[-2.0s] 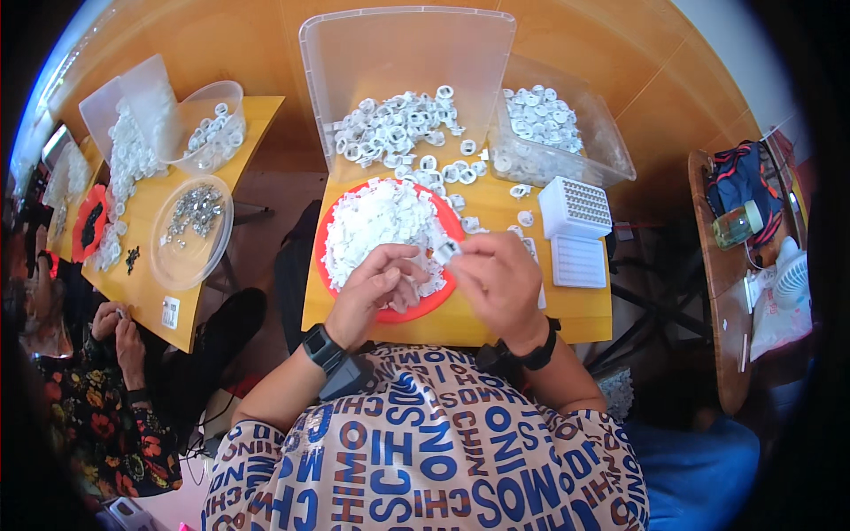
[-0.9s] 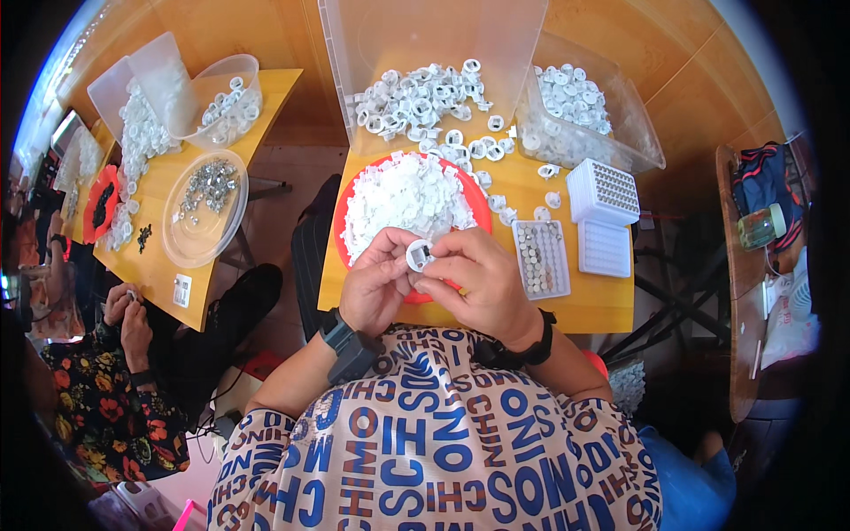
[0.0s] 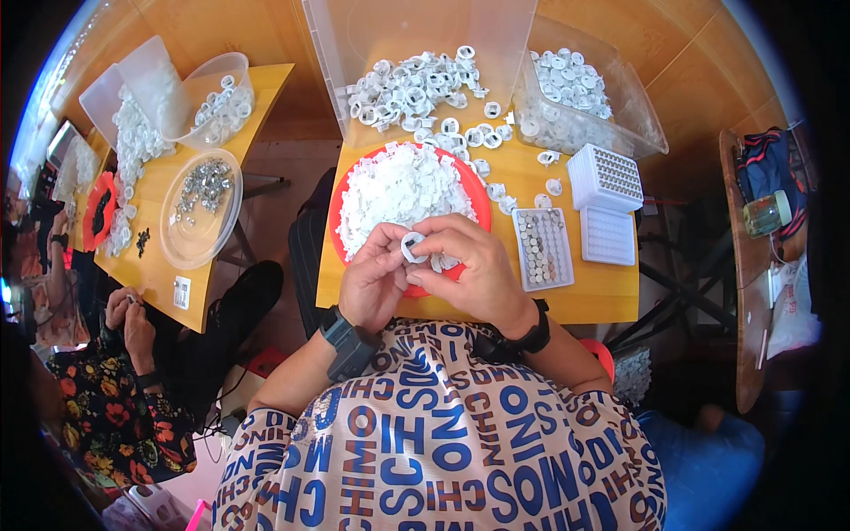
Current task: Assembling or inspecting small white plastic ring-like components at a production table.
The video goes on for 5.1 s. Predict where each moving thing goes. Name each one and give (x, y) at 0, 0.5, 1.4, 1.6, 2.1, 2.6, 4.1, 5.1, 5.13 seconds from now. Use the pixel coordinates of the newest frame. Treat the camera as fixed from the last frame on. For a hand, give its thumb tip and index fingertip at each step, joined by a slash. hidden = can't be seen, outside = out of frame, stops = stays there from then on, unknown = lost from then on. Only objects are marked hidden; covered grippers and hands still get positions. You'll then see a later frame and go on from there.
left hand: (398, 243)/(409, 234) (397, 242)/(418, 230) (391, 244)/(403, 240) (388, 245)/(400, 243) (388, 247)/(404, 243) (402, 250)/(415, 247) (394, 249)/(406, 250) (399, 249)/(410, 244) (399, 249)/(411, 244)
right hand: (421, 268)/(422, 251) (427, 269)/(412, 235) (545, 221)/(543, 215) (536, 216)/(535, 215) (544, 216)/(544, 210) (436, 254)/(435, 247) (558, 209)/(557, 205) (439, 256)/(439, 251) (439, 256)/(438, 251)

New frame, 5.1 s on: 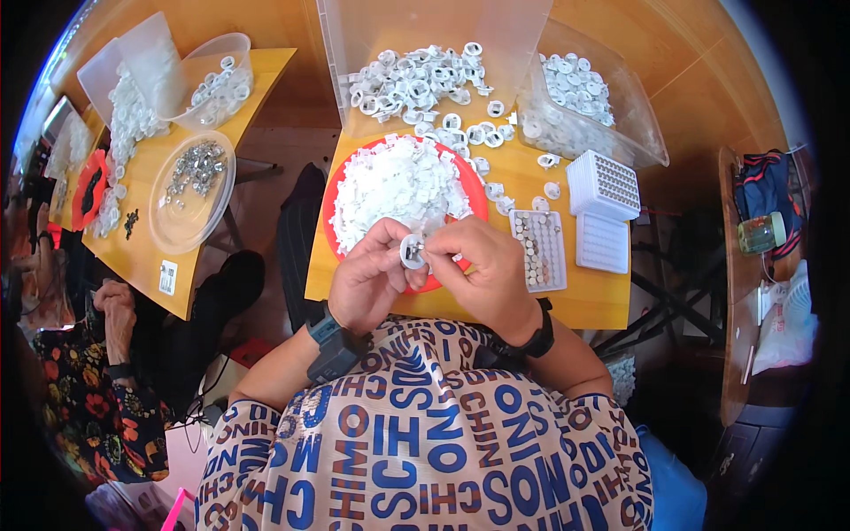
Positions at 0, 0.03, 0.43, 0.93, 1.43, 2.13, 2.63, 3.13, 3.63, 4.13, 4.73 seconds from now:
right hand: (435, 253)/(436, 248) (435, 253)/(436, 249) (438, 265)/(433, 258) (438, 258)/(439, 256) (432, 261)/(438, 258) (424, 261)/(428, 251) (423, 254)/(422, 245) (418, 257)/(418, 243) (416, 252)/(416, 241) (410, 241)/(412, 242) (410, 240)/(410, 240)

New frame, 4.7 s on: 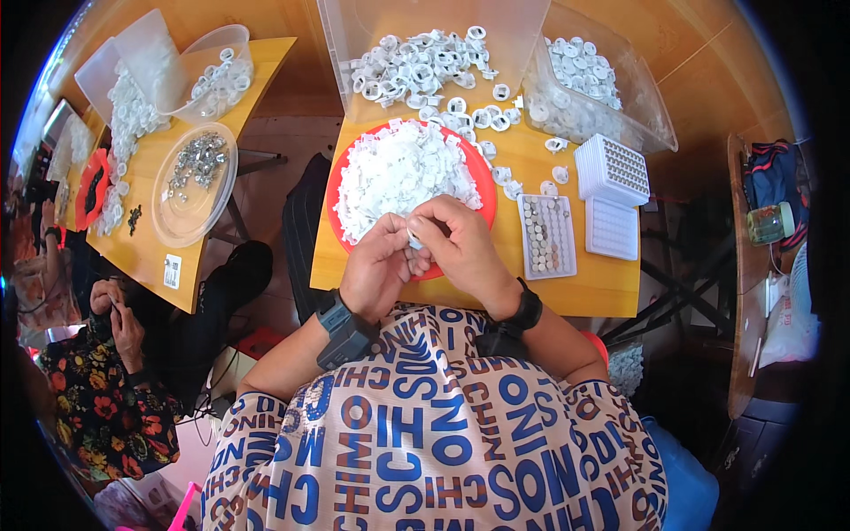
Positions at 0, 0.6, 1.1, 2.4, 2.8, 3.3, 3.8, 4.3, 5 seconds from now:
white plastic ring housing: (414, 239) (411, 243) (411, 246) (387, 221) (380, 223) (387, 228) (399, 235) stops
small white plastic cover: hidden hidden hidden hidden hidden (440, 198) (430, 211) (425, 222) (424, 225)
left hand: (400, 227)/(411, 228) (403, 232)/(406, 233) (401, 234)/(405, 233) (372, 218)/(376, 217) (362, 216)/(369, 216) (370, 218)/(378, 219) (382, 224)/(395, 223) stops
right hand: (417, 226)/(416, 226) (423, 238)/(413, 226) (425, 238)/(410, 225) (448, 215)/(438, 201) (457, 209)/(453, 195) (443, 207)/(443, 200) (437, 217)/(422, 204) (435, 234)/(416, 207) (433, 229)/(422, 212)

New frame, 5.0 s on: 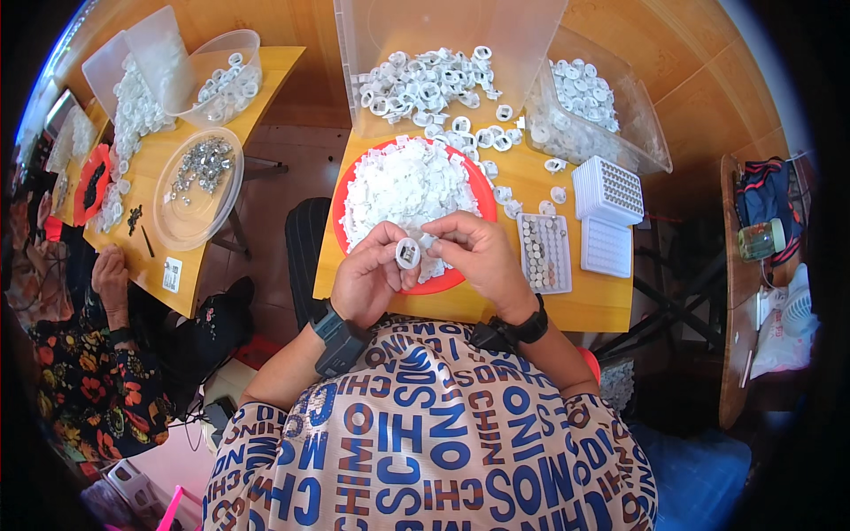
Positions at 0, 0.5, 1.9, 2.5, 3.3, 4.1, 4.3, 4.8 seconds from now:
white plastic ring housing: (408, 254) (418, 259) (414, 263) (418, 251) (417, 244) (417, 239) (407, 245) (426, 239)
small white plastic cover: (428, 240) (422, 239) (416, 262) (419, 251) hidden hidden hidden hidden
left hand: (391, 242)/(404, 244) (404, 245)/(414, 251) (403, 246)/(411, 249) (405, 238)/(416, 235) (406, 241)/(414, 234) (402, 239)/(409, 235) (393, 249)/(401, 243) (408, 256)/(409, 231)
right hand: (436, 245)/(426, 228) (430, 243)/(417, 228) (427, 256)/(419, 251) (426, 251)/(426, 237) (427, 244)/(429, 222) (426, 246)/(426, 222) (419, 247)/(419, 228) (442, 240)/(439, 225)

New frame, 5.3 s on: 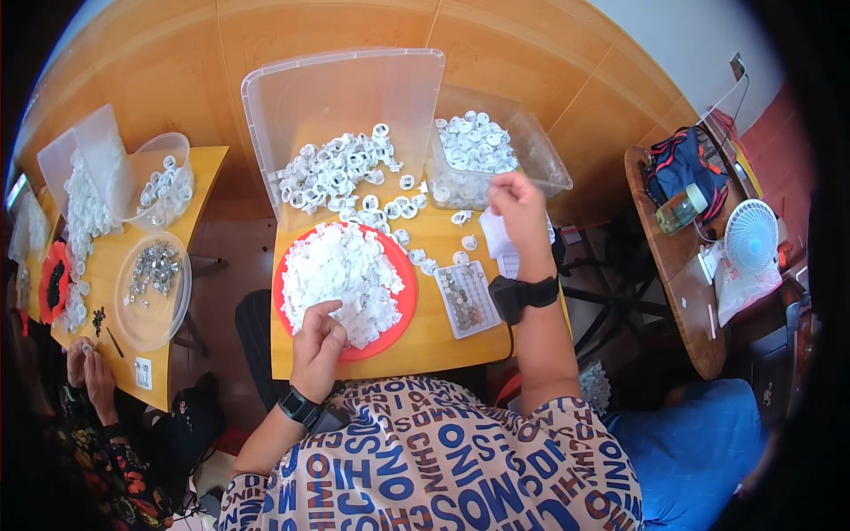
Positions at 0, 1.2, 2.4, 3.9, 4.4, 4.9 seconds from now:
white plastic ring housing: (469, 243) (447, 236) (385, 354) (334, 372) (328, 375) (350, 362)
left hand: (337, 332)/(338, 307) (340, 337)/(348, 322) (395, 374)/(387, 340) (320, 375)/(331, 370) (314, 377)/(324, 371) (337, 365)/(346, 359)
right hand: (492, 188)/(492, 181) (449, 236)/(451, 229) (401, 341)/(380, 349) (357, 347)/(356, 346) (465, 292)/(466, 285) (459, 280)/(458, 282)

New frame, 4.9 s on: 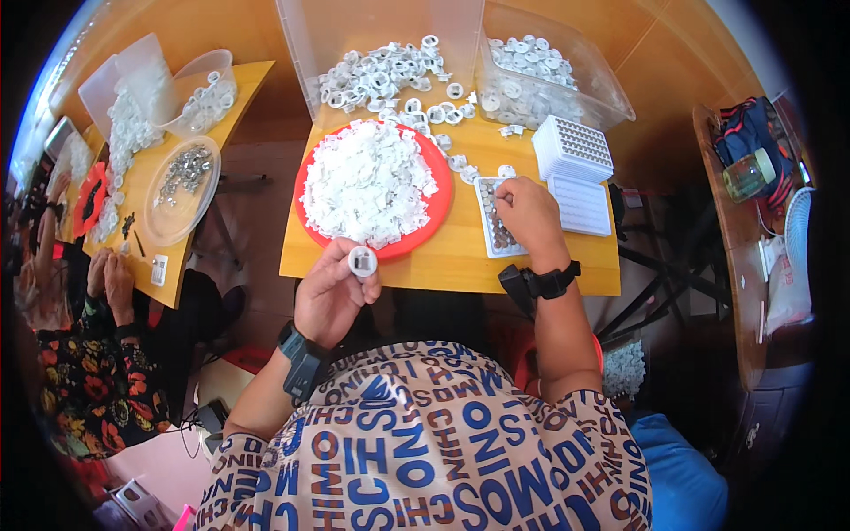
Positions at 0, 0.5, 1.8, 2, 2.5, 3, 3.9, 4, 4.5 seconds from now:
white plastic ring housing: (363, 262) (375, 250) (378, 259) (385, 267) (384, 278) (381, 270) (378, 268) (376, 265) (352, 260)
silver button cell battery: hidden hidden (383, 256) (383, 256) (385, 277) (381, 270) (379, 267) (378, 263) (354, 260)
silver button cell battery: hidden hidden hidden hidden hidden hidden (522, 179) (498, 183) (370, 247)
left hand: (343, 258)/(357, 256) (357, 244)/(373, 246) (361, 246)/(376, 249) (376, 256)/(382, 254) (369, 267)/(380, 267) (364, 261)/(377, 265) (360, 256)/(375, 261) (357, 254)/(375, 259) (335, 249)/(355, 251)
right hand: (504, 197)/(502, 200) (478, 213)/(482, 209) (399, 259)/(393, 251) (399, 259)/(391, 252) (412, 263)/(420, 251) (529, 190)/(532, 187) (529, 186)/(526, 180) (506, 192)/(501, 187) (377, 250)/(370, 244)

